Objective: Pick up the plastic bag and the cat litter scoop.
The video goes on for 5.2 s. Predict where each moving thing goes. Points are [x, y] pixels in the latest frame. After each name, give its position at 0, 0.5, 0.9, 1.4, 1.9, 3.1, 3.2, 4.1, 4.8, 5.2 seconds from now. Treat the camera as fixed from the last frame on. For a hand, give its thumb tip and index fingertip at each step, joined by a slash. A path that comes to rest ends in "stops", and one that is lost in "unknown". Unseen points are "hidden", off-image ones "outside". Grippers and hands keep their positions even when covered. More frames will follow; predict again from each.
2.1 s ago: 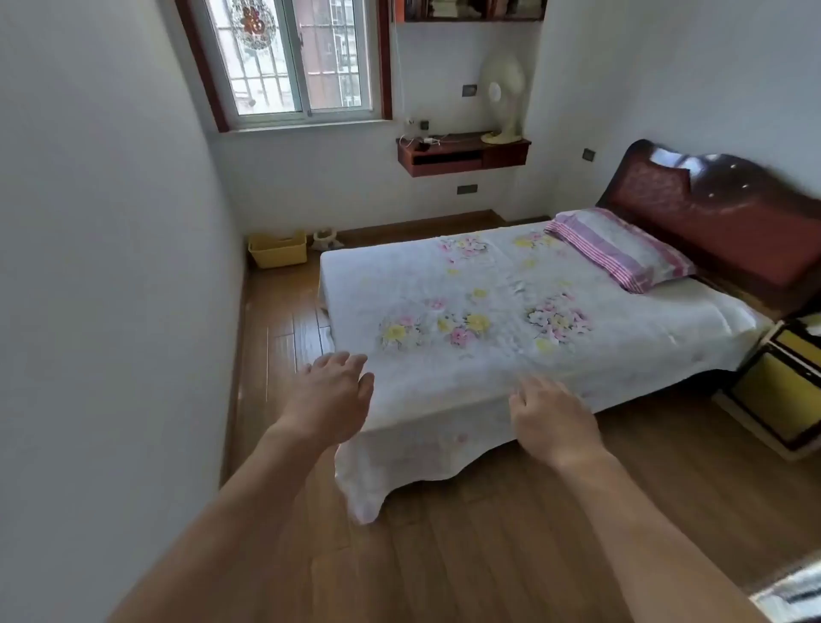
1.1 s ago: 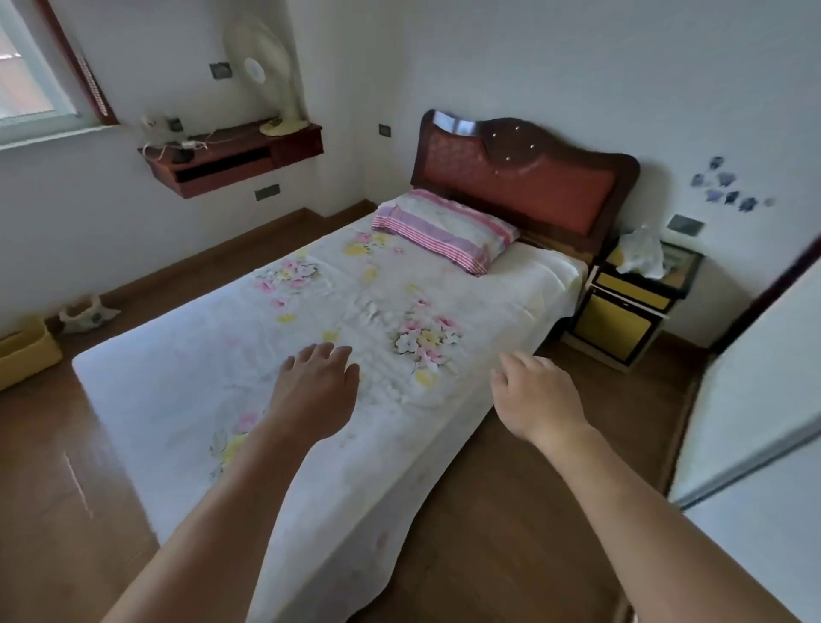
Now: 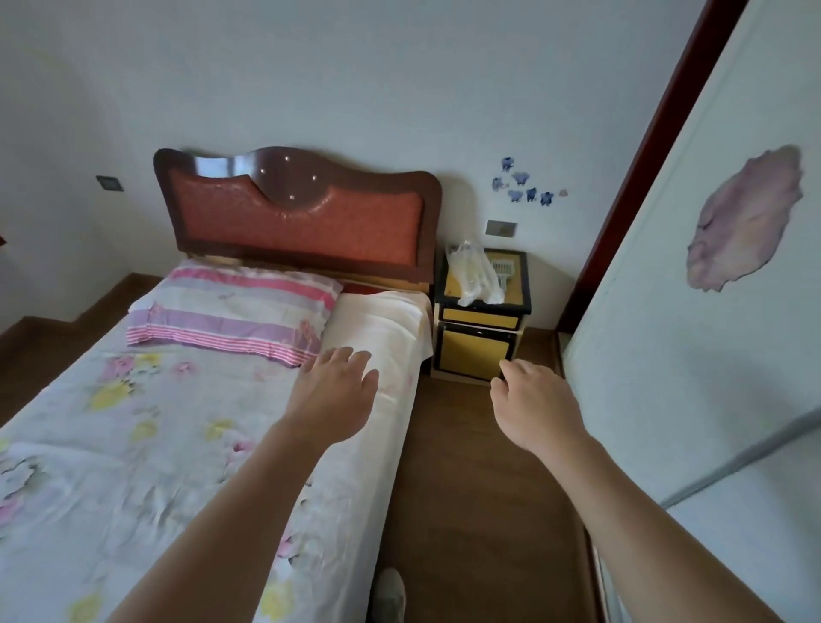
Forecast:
clear plastic bag with yellow smiley: [475, 274] [475, 274] [475, 274] [475, 274] [475, 274] [476, 271] [477, 270] [480, 236] [462, 196] [427, 190]
pale blue slotted litter scoop: [503, 272] [503, 272] [503, 272] [503, 272] [503, 272] [502, 272] [501, 270] [516, 237] [510, 195] [473, 182]
left hand: [373, 369]/[368, 352] [418, 248]/[418, 244] [463, 207]/[460, 206] [477, 187]/[471, 192] [478, 209]/[469, 208] [472, 277]/[470, 278] [472, 277]/[472, 275] [474, 242]/[474, 240] [455, 204]/[454, 205] [420, 202]/[424, 201]
right hand: [497, 374]/[500, 364] [505, 274]/[513, 270] [533, 228]/[538, 228] [534, 196]/[537, 201] [523, 218]/[526, 222] [500, 281]/[503, 283] [499, 279]/[501, 282] [508, 247]/[508, 250] [505, 209]/[504, 209] [476, 199]/[475, 199]

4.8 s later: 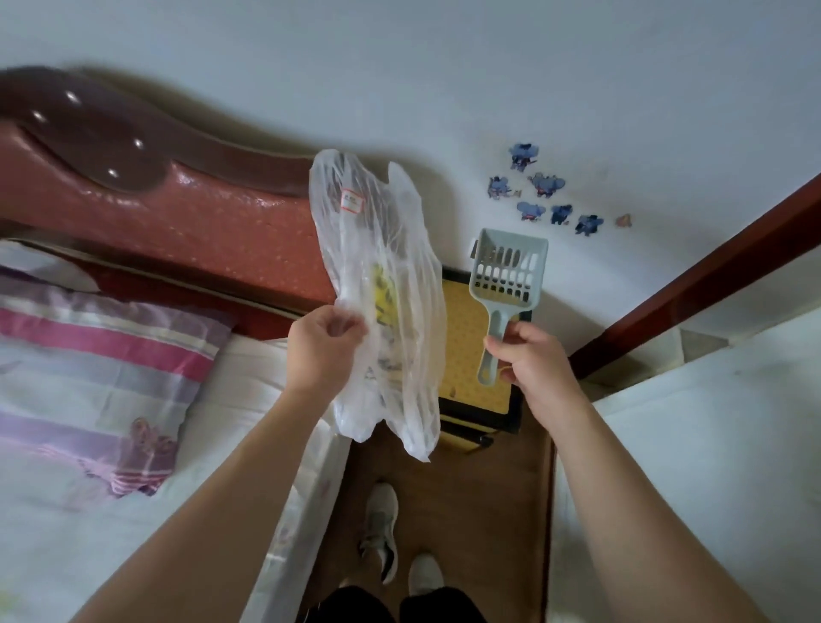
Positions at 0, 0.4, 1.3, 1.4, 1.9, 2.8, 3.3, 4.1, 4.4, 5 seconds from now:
clear plastic bag with yellow smiley: [382, 302] [231, 382] hidden hidden hidden hidden hidden hidden hidden hidden
pale blue slotted litter scoop: [505, 288] [401, 300] outside outside hidden hidden hidden hidden hidden hidden
left hand: [364, 321]/[362, 325] [211, 411]/[211, 427] unknown
right hand: [484, 340]/[482, 336] [394, 376]/[392, 370] outside outside unknown

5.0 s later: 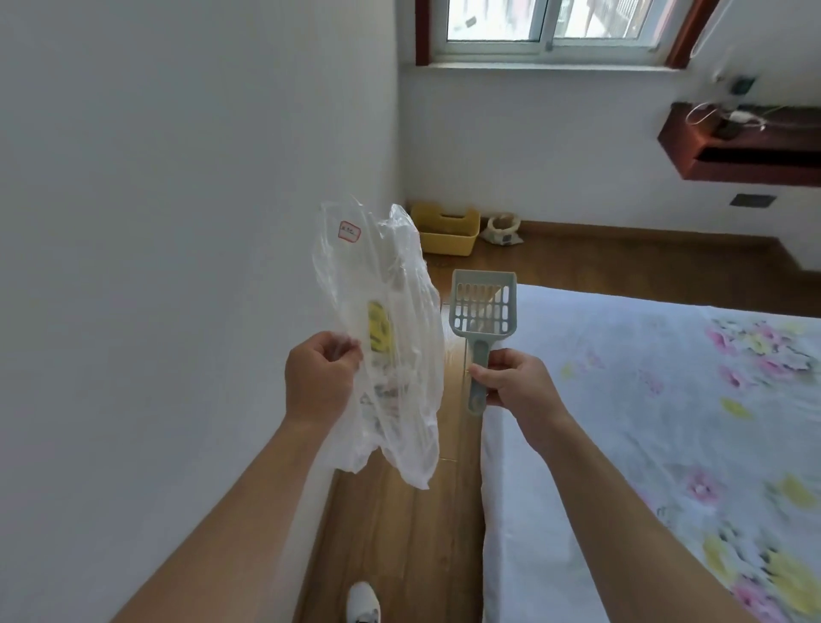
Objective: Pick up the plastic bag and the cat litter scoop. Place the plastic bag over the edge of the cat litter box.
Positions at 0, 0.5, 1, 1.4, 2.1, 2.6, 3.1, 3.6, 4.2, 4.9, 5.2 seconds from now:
clear plastic bag with yellow smiley: [382, 337] [397, 210] [433, 143] [447, 100] [451, 61] [461, 67] [449, 117] [436, 187] [439, 218] stops
pale blue slotted litter scoop: [482, 321] [458, 193] [482, 124] [489, 78] [488, 42] [497, 48] [479, 101] [459, 176] [460, 210] [459, 227] [460, 226]
left hand: [359, 347]/[358, 357] [381, 217]/[377, 224] [422, 147]/[420, 151] [436, 105]/[435, 107] [446, 69]/[441, 71] [461, 79]/[461, 76] [452, 128]/[452, 124] [441, 195]/[441, 192] [442, 221]/[441, 223] stops
right hand: [470, 364]/[471, 362] [452, 236]/[452, 236] [474, 162]/[477, 162] [483, 113]/[485, 114] [483, 72]/[485, 72] [495, 76]/[495, 75] [480, 125]/[480, 124] [461, 194]/[461, 194] [459, 225]/[459, 226] [457, 242]/[458, 242] [459, 242]/[460, 242]

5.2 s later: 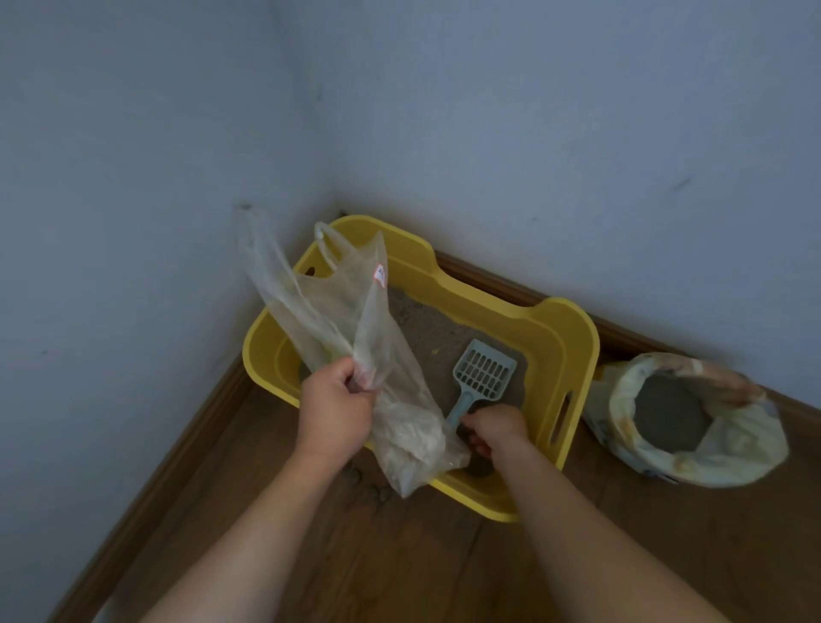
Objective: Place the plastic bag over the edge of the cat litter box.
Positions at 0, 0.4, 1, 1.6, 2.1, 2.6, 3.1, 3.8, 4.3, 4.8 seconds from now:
clear plastic bag with yellow smiley: [366, 349] [337, 361] [327, 396] [242, 435] [206, 580] outside outside outside [107, 619] outside
left hand: [377, 383]/[360, 397] [367, 384]/[346, 394] [331, 417]/[316, 408] [237, 503]/[205, 489] [105, 535]/[62, 539] outside outside outside outside/[160, 596] [187, 577]/[159, 507]
right hand: [465, 418]/[466, 427] [459, 399]/[464, 395] [407, 358]/[414, 342] [301, 405]/[299, 407] [275, 528]/[284, 516] [194, 540]/[233, 444] [219, 516]/[208, 539] [131, 591]/[168, 502] [152, 477]/[180, 496] [203, 494]/[207, 504]

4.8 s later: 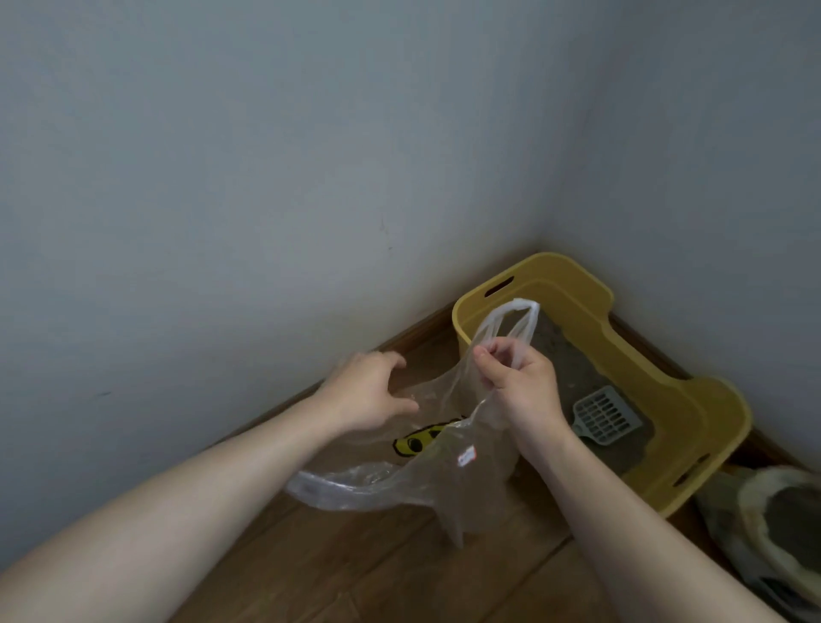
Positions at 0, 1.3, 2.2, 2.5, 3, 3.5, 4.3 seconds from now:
clear plastic bag with yellow smiley: [423, 443] [403, 440] [339, 455] [371, 435] [407, 439] [435, 434] [420, 422]
left hand: [421, 404]/[406, 362] [428, 358]/[434, 359] [396, 359]/[403, 361] [407, 356]/[411, 354] [415, 356]/[432, 354] [451, 467]/[445, 378] [409, 399]/[428, 390]
right hand: [476, 350]/[472, 358] [483, 368]/[459, 366] [381, 449]/[352, 438] [395, 428]/[411, 431] [474, 419]/[462, 417] [454, 450]/[468, 416] [463, 429]/[465, 429]

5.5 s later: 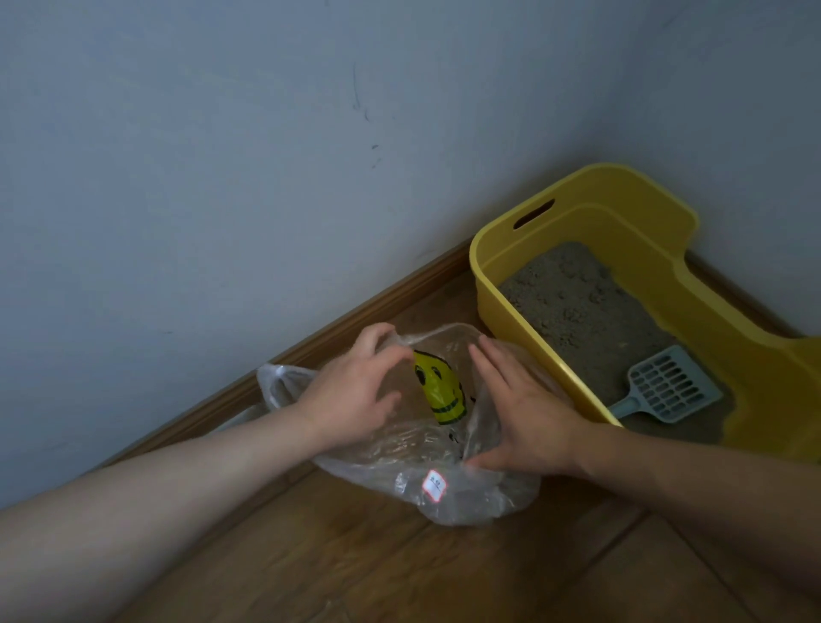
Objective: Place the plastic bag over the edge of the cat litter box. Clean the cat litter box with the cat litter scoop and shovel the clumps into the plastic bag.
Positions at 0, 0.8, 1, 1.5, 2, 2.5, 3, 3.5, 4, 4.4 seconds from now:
clear plastic bag with yellow smiley: [417, 430] [428, 429] [439, 424] [474, 431] [495, 423] [498, 418] [495, 417] [490, 425] [478, 426] [485, 424]
pale blue slotted litter scoop: [666, 388] [666, 388] [666, 388] [666, 388] [666, 388] [668, 381] [633, 363] [607, 362] [635, 398] [636, 407]
left hand: [402, 397]/[414, 356] [431, 349]/[444, 315] [448, 344]/[458, 307] [516, 341]/[522, 307] [549, 337]/[569, 304] [553, 337]/[573, 300] [554, 340]/[577, 301] [528, 354]/[562, 297] [514, 359]/[537, 293] [523, 356]/[550, 296]
right hand: [465, 464]/[471, 337] [496, 422]/[509, 305] [537, 397]/[556, 294] [585, 375]/[607, 337] [604, 375]/[639, 379] [609, 397]/[633, 401] [631, 393]/[652, 396] [648, 396]/[643, 381] [685, 415]/[675, 412] [680, 420]/[675, 423]

